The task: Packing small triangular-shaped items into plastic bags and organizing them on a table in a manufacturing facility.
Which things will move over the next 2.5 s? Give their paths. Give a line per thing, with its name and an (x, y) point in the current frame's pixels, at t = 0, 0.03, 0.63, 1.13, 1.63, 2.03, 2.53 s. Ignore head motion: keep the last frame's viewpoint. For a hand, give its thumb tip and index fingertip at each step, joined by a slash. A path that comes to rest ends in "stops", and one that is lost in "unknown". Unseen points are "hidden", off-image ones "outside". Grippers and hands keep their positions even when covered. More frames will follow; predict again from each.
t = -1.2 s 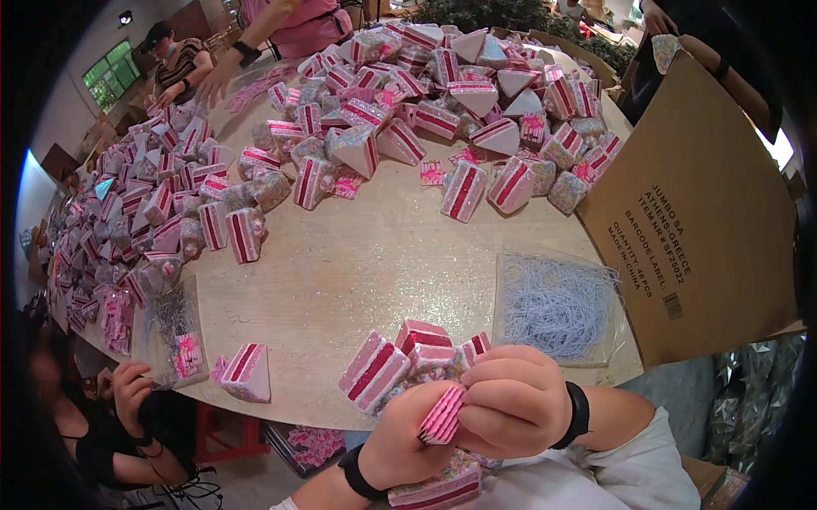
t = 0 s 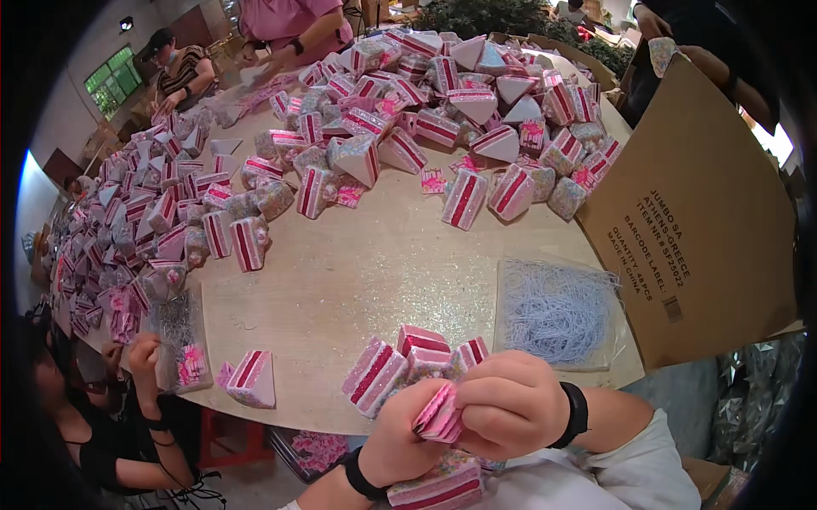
stack of pink tags: (438, 413) (438, 413) (398, 418) (335, 421) (349, 408) (374, 387) (338, 398)
pink glitter cake slice ornament: hidden hidden (456, 370) (402, 363) stops
thin clear plastic tag string: hidden hidden hidden hidden (556, 283) (458, 336) hidden
left hand: (456, 425)/(460, 392) (455, 424)/(460, 392) (423, 414)/(424, 399) (355, 412)/(356, 402) (370, 408)/(371, 393) (407, 394)/(409, 379) (369, 400)/(370, 391)
right hand: (462, 427)/(466, 413) (462, 427)/(467, 413) (498, 393)/(497, 378) (527, 342)/(527, 335) (564, 281)/(563, 282) (465, 345)/(466, 339) (572, 310)/(572, 304)

